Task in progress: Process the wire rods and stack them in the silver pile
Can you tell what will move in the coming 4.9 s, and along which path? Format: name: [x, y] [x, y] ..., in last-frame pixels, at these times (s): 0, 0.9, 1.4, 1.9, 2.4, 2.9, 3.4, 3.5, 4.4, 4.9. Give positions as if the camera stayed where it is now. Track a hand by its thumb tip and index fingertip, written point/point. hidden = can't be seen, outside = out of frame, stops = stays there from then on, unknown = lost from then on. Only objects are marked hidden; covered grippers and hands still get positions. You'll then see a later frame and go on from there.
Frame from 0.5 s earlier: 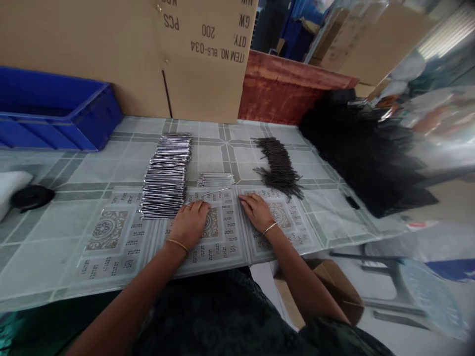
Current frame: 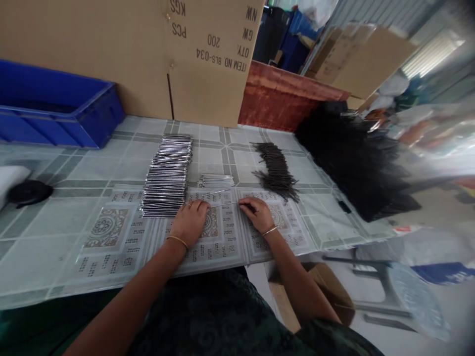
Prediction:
thin silver wire rod: [218, 204] [220, 205] [200, 198] [152, 187] hidden hidden hidden hidden hidden hidden
thin black sleeve: [247, 207] [247, 207] [209, 200] [155, 186] hidden hidden hidden hidden hidden hidden
thin silver wire rod: hidden hidden hidden hidden hidden [217, 191] [216, 194] [214, 198] [218, 203] [217, 204]
left hand: [207, 210]/[208, 209] [207, 212]/[210, 210] [198, 198]/[184, 184] [151, 194]/[138, 178] [159, 191]/[146, 177] [210, 205]/[212, 193] [209, 205]/[209, 203] stops
right hand: [241, 206]/[238, 205] [239, 206]/[236, 205] [204, 200]/[204, 200] [147, 183]/[148, 182] [158, 196]/[182, 174] [263, 189]/[261, 184] [259, 188]/[259, 187] [250, 192]/[246, 190] [238, 206]/[234, 204] [239, 203]/[235, 201]

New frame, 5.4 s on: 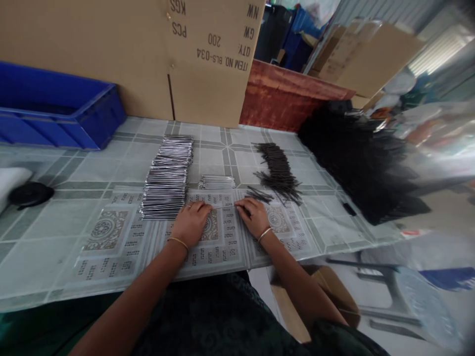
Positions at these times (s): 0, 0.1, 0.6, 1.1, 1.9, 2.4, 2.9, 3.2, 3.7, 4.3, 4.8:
thin silver wire rod: [220, 206] [221, 207] [169, 187] hidden hidden hidden hidden hidden hidden hidden hidden
thin black sleeve: [244, 210] [238, 211] [175, 187] hidden hidden hidden hidden hidden hidden hidden hidden
thin silver wire rod: hidden hidden hidden hidden hidden hidden hidden hidden [222, 188] [221, 211] [222, 210]
left hand: [210, 212]/[212, 209] [211, 212]/[213, 208] [165, 193]/[160, 176] [169, 198]/[168, 181] [150, 184]/[136, 177] [170, 193]/[151, 174] [210, 199]/[209, 192] [205, 192]/[209, 190] [209, 193]/[211, 191] [218, 212]/[216, 213] [218, 213]/[217, 213]
right hand: [238, 207]/[234, 205] [234, 210]/[231, 208] [172, 186]/[170, 186] [212, 184]/[209, 180] [174, 204]/[186, 178] [203, 203]/[206, 178] unknown

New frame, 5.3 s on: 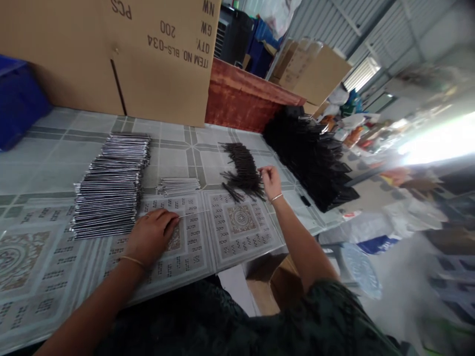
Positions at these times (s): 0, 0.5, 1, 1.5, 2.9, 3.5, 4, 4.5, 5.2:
thin silver wire rod: [184, 216] [186, 214] [187, 213] [189, 214] [189, 215] [183, 216] [98, 193] hidden hidden
thin black sleeve: [260, 172] [270, 154] [220, 211] [220, 213] [220, 213] [202, 216] [106, 191] hidden hidden
left hand: [178, 219]/[178, 220] [178, 218]/[178, 218] [176, 218]/[178, 218] [177, 218]/[179, 218] [177, 218]/[180, 219] [178, 221]/[182, 216] [92, 205]/[90, 188] [135, 211]/[140, 199] [173, 200]/[175, 200]
right hand: [264, 171]/[261, 171] [262, 155]/[264, 153] [214, 212]/[210, 210] [212, 212]/[209, 210] [212, 213]/[209, 211] [194, 219]/[191, 217] [96, 192]/[95, 192] [207, 190]/[206, 187] [248, 187]/[247, 182]

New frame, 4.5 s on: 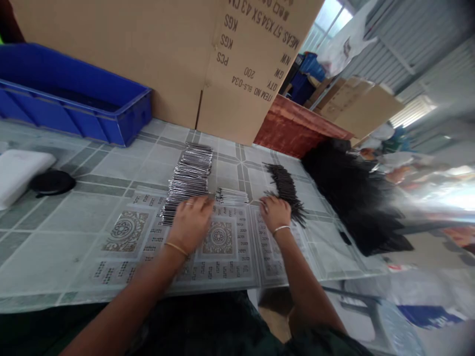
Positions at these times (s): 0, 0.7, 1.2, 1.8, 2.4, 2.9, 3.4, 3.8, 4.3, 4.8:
thin black sleeve: hidden hidden hidden hidden hidden [285, 206] [260, 225] [261, 229] stops
left hand: [210, 212]/[212, 203] [231, 208]/[230, 208] [232, 206]/[230, 206] [232, 207]/[231, 205] [225, 231]/[230, 224] [231, 228]/[229, 227] stops
right hand: [259, 206]/[256, 203] [292, 210]/[290, 205] [289, 213]/[287, 207] [286, 215]/[283, 210] [302, 206]/[294, 199] [286, 207]/[281, 206] [259, 227]/[250, 223] [253, 227]/[249, 226] stops

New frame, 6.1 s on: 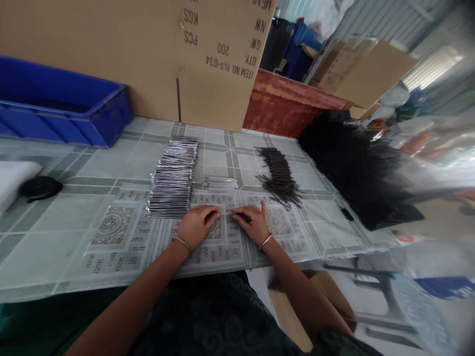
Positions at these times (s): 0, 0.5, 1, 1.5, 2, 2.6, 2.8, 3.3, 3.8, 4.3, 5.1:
thin silver wire rod: [226, 213] [180, 193] hidden hidden hidden hidden hidden hidden hidden hidden hidden
thin black sleeve: [242, 216] [187, 194] hidden hidden hidden hidden hidden hidden hidden hidden hidden
thin black sleeve: hidden hidden hidden hidden hidden hidden hidden [269, 210] [269, 210] [273, 202] [251, 210]
left hand: [219, 213]/[220, 211] [173, 193]/[165, 175] [150, 173]/[151, 168] [156, 174]/[152, 167] [211, 199]/[218, 192] [213, 194]/[215, 195] [215, 198]/[217, 195] [213, 216]/[217, 212] [214, 213]/[216, 213] stops
right hand: [233, 214]/[231, 213] [177, 190]/[173, 193] [171, 180]/[189, 163] [170, 184]/[193, 168] [276, 208]/[273, 202] [278, 205]/[275, 201] [281, 200]/[276, 196] [291, 187]/[284, 178] [277, 189]/[271, 189] [267, 202]/[263, 200] [243, 209]/[239, 206]

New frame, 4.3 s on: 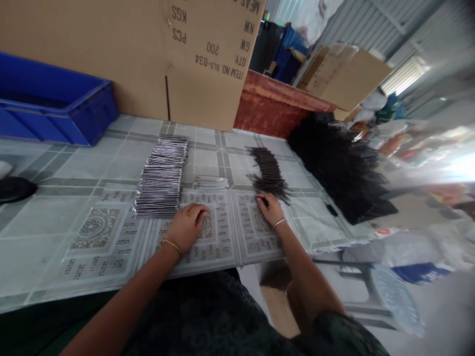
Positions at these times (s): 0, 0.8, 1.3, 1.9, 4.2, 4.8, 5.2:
thin silver wire rod: [214, 208] [219, 207] [218, 208] [175, 198] hidden hidden hidden
thin black sleeve: [263, 201] [241, 209] [241, 210] [189, 199] hidden hidden hidden
thin black sleeve: hidden [265, 206] [265, 206] hidden hidden [244, 209] [243, 210]
left hand: [205, 213]/[207, 213] [206, 213]/[208, 212] [206, 214]/[211, 212] [171, 204]/[173, 190] [215, 210]/[214, 206] [210, 215]/[215, 210] [211, 214]/[215, 210]
right hand: [258, 200]/[254, 199] [234, 208]/[230, 206] [234, 210]/[229, 207] [179, 202]/[180, 201] unknown

